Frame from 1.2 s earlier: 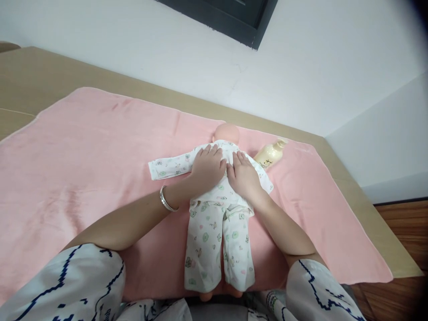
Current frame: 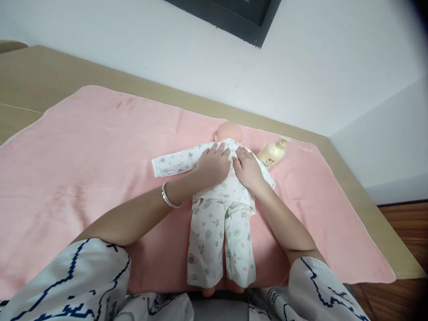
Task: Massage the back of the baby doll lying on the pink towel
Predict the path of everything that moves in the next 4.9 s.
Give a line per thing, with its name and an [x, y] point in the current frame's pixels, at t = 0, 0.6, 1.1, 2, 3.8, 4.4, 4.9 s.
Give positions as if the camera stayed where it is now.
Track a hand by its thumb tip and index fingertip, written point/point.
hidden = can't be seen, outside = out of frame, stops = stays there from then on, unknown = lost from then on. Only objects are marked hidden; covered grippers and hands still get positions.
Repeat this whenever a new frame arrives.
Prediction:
left hand: [228, 161]/[228, 149] [230, 166]/[230, 154] [224, 153]/[224, 145] [225, 156]/[228, 147] [230, 163]/[229, 153] [227, 159]/[227, 147] [224, 156]/[224, 147]

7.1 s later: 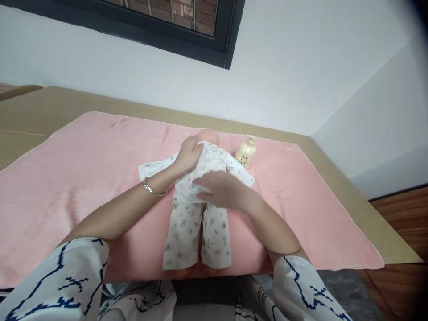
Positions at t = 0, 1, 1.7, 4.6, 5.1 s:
right hand: [202, 191]/[198, 186] [244, 145]/[244, 135] [249, 134]/[245, 142] unknown

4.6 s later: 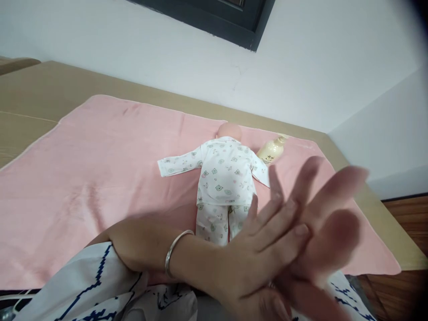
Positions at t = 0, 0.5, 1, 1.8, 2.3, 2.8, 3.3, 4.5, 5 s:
left hand: [299, 319]/[302, 222] [190, 153]/[251, 123] [210, 132]/[218, 130] [214, 144]/[222, 148] [215, 144]/[223, 147] [222, 152]/[220, 138] [223, 147]/[221, 144] [229, 154]/[225, 153] [228, 153]/[225, 143]

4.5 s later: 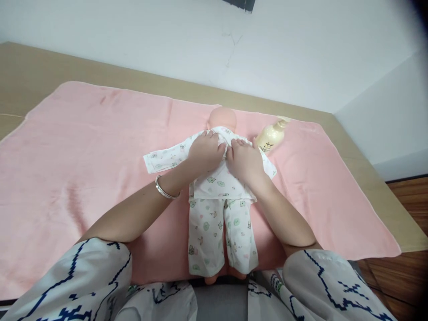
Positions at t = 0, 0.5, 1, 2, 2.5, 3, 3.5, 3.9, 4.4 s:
left hand: [222, 144]/[218, 142] [221, 143]/[218, 131] [219, 140]/[219, 145] [222, 149]/[222, 144] [221, 141]/[219, 136] [219, 142]/[220, 136] [217, 141]/[217, 133] [218, 143]/[219, 134] [221, 146]/[220, 136]
right hand: [230, 147]/[230, 145] [228, 143]/[227, 133] [229, 147]/[226, 149] [228, 140]/[224, 138] [227, 144]/[226, 140] [224, 148]/[229, 134] stops

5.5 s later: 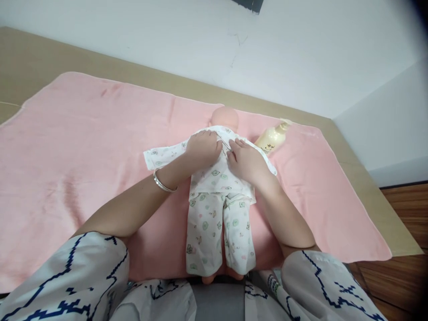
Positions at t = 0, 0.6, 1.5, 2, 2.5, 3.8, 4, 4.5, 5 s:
left hand: [218, 141]/[215, 143] [221, 143]/[216, 134] [227, 151]/[223, 138] [225, 151]/[221, 138] [221, 140]/[218, 134] [223, 139]/[224, 133] [221, 141]/[225, 135] [267, 129]/[278, 128] [267, 101]/[266, 107]
right hand: [230, 151]/[227, 148] [232, 141]/[231, 132] [231, 142]/[231, 133] [230, 141]/[230, 131] [229, 152]/[227, 139] [236, 141]/[229, 128] [231, 146]/[223, 136] [297, 123]/[300, 104] [275, 132]/[272, 120]

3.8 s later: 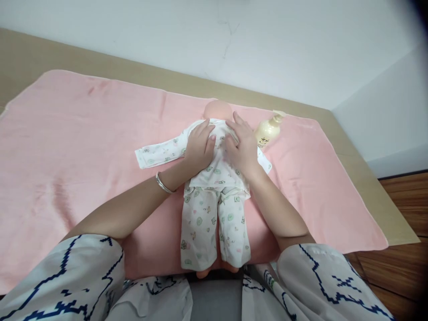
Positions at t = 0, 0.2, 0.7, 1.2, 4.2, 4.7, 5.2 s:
left hand: [213, 134]/[216, 127] [213, 136]/[217, 130] [258, 122]/[271, 120] [258, 92]/[258, 99] unknown
right hand: [227, 136]/[220, 123] [223, 141]/[215, 131] [290, 114]/[293, 94] [267, 125]/[264, 113] unknown

